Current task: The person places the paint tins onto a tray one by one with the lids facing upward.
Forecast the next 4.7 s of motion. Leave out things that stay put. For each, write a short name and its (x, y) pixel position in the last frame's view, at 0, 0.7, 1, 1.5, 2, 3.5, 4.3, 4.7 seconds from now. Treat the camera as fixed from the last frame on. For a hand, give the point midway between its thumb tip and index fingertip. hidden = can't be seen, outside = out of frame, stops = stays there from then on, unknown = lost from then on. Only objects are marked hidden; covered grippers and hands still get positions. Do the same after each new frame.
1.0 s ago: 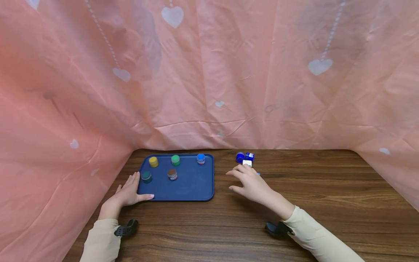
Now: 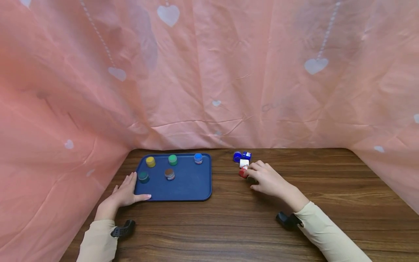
paint tin with dark brown lid: hidden (253, 178) (255, 178) (256, 180) (251, 180) (214, 176) (200, 169) (196, 169)
right hand: (251, 181) (258, 179) (259, 181) (259, 183) (252, 181) (216, 178) (202, 170) (199, 169)

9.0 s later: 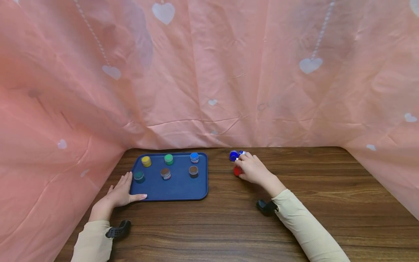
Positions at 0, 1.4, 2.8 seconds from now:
paint tin with red lid: (238, 171) (217, 172) (173, 183)
right hand: (241, 171) (219, 173) (177, 183)

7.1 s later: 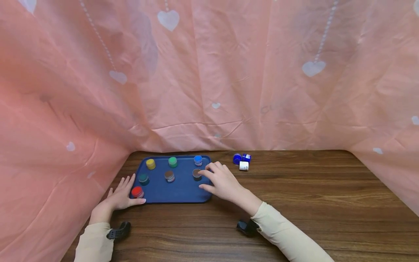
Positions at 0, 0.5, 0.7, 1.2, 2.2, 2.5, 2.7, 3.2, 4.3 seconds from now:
paint tin with white lid: (244, 166) (244, 166) (244, 166) (244, 166) (244, 168) (244, 170) (244, 171) (243, 173) (232, 174)

